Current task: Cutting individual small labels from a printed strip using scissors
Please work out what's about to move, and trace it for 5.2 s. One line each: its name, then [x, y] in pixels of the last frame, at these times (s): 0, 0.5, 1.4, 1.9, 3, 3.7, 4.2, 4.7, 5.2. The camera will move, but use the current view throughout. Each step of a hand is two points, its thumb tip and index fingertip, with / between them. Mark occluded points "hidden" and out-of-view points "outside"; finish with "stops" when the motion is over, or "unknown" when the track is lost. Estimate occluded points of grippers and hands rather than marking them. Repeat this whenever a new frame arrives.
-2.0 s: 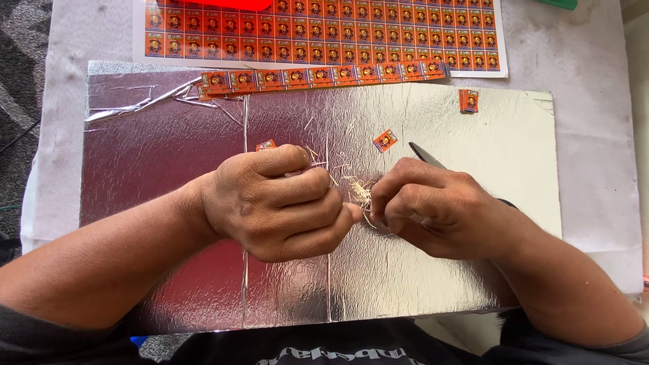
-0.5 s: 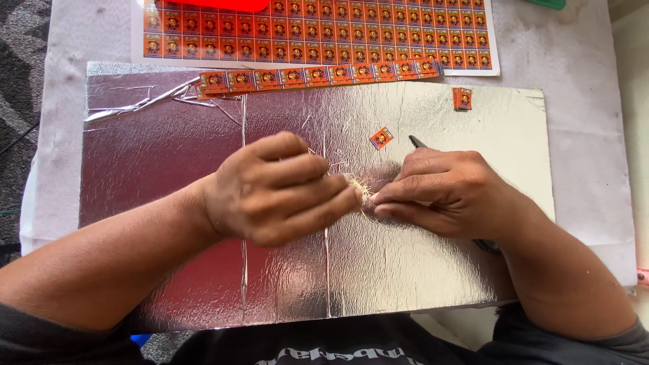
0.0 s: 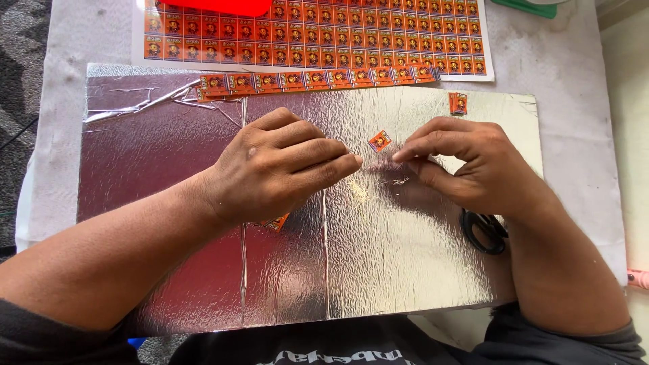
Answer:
left hand: [344, 167]/[357, 163] [341, 161]/[359, 158] [350, 177]/[353, 177] [348, 176]/[337, 183] [346, 177]/[351, 181] [354, 187]/[359, 180] [349, 190]/[363, 181] [351, 181]/[368, 180] [344, 187]/[365, 181]
right hand: [413, 162]/[396, 159] [406, 167]/[388, 143] [400, 174]/[397, 162] [393, 146]/[391, 130] [363, 200]/[383, 185] [362, 201]/[363, 176] [368, 210]/[368, 179] [405, 208]/[365, 170] [392, 178]/[383, 164]

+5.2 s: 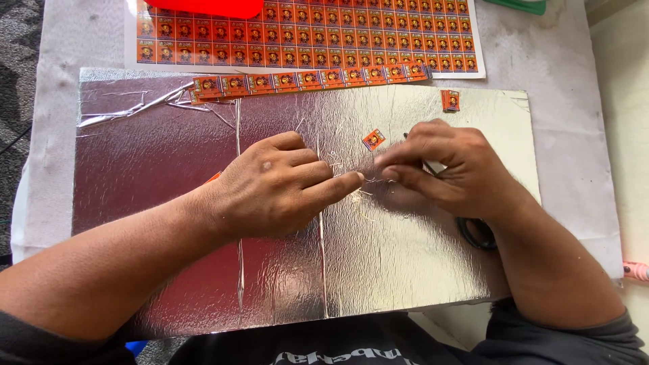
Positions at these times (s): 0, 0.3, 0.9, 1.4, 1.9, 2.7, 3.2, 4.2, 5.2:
black-handled scissors: [464, 211] [464, 211] [464, 211] [464, 211] [464, 211] [478, 197] [417, 159] [398, 180] [385, 182]
small orange label: [373, 139] [373, 139] [372, 143] [366, 187] [345, 158] [328, 153] [331, 149] [333, 151] [333, 159]
left hand: [339, 186]/[359, 179] [341, 187]/[359, 176] [338, 183]/[353, 173] [362, 198]/[371, 165] [343, 166]/[348, 136] [329, 158]/[328, 149] [332, 162]/[335, 123] [334, 160]/[317, 90] [338, 165]/[318, 91]
right hand: [386, 175]/[378, 162] [390, 138]/[387, 118] [380, 145]/[384, 137] [371, 193]/[371, 172] [478, 174]/[472, 150] [500, 227]/[484, 194] [431, 190]/[411, 146] [418, 224]/[393, 185] [407, 229]/[370, 189]

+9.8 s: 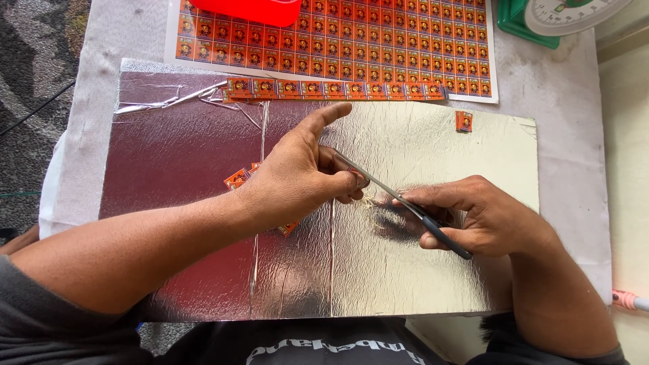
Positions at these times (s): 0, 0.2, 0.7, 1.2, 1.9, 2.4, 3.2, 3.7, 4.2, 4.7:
black-handled scissors: [407, 205] [406, 205] [406, 204] [407, 202] [440, 194] [443, 184] [431, 180] [425, 166] [426, 172] [424, 172]
small orange label: [358, 175] [358, 175] [357, 176] [359, 177] [360, 163] [362, 154] [352, 143] [345, 135] [349, 138] [352, 150]
left hand: [359, 182]/[351, 110] [360, 182]/[352, 111] [361, 183]/[351, 111] [361, 185]/[351, 110] [361, 169]/[364, 157] [358, 160]/[359, 157] [355, 156]/[344, 132] [350, 146]/[356, 146] [350, 147]/[358, 142] [352, 148]/[357, 155]
right hand: [419, 246]/[392, 202] [419, 245]/[391, 203] [417, 246]/[390, 203] [416, 246]/[388, 203] [450, 241]/[431, 192] [444, 226]/[432, 179] [434, 221]/[427, 174] [448, 200]/[446, 158] [445, 201]/[443, 172] [453, 198]/[435, 164]

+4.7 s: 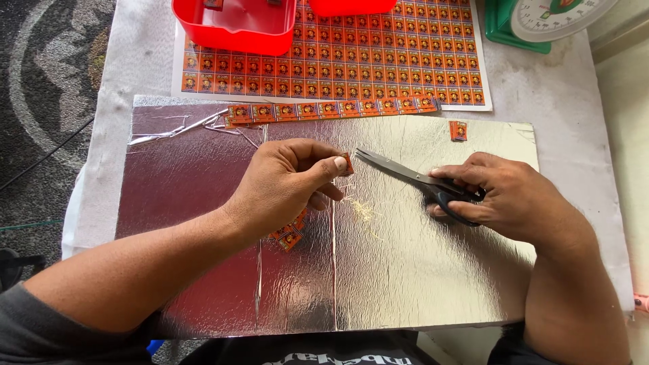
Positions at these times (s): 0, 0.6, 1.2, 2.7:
black-handled scissors: [422, 181] [422, 183] [437, 175] [417, 183]
left hand: [344, 162]/[350, 169] [347, 169]/[350, 169] [349, 172]/[353, 174] [336, 215]/[362, 161]
right hand: [453, 206]/[432, 173] [455, 207]/[433, 172] [463, 203]/[448, 169] [435, 205]/[433, 171]

